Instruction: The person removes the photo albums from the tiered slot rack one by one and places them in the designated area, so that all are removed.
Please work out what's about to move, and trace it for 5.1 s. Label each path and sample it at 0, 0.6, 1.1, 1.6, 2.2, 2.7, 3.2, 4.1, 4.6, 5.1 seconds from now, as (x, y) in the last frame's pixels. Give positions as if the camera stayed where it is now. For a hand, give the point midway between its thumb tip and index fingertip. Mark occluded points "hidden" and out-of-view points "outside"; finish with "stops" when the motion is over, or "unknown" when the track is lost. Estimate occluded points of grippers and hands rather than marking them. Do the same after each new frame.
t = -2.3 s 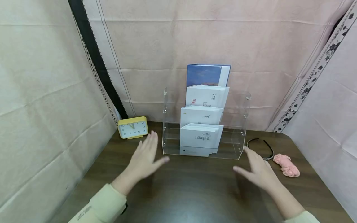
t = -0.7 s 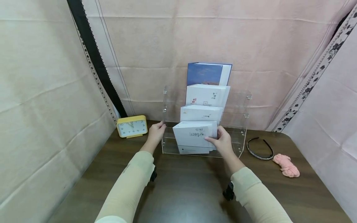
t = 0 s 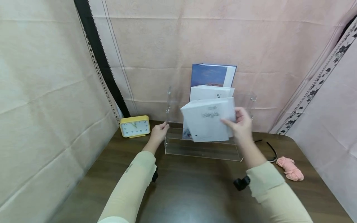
white photo album with black lettering: (208, 121) hidden hidden (316, 197) stops
white photo album with tent illustration: (187, 131) (187, 131) (187, 131) (187, 131) (187, 131) (200, 120) (196, 115) (261, 163) (259, 178) (258, 191)

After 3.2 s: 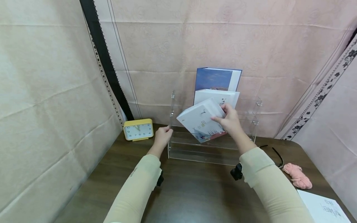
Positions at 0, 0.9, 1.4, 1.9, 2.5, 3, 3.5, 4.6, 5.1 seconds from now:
white photo album with tent illustration: (202, 121) (268, 174) (269, 185) (269, 204) stops
white photo album with furniture illustration: (218, 98) (218, 98) (218, 98) (218, 98) (218, 98) (217, 110) (211, 105) (219, 163) (219, 191)
right hand: (215, 113) (277, 161) unknown

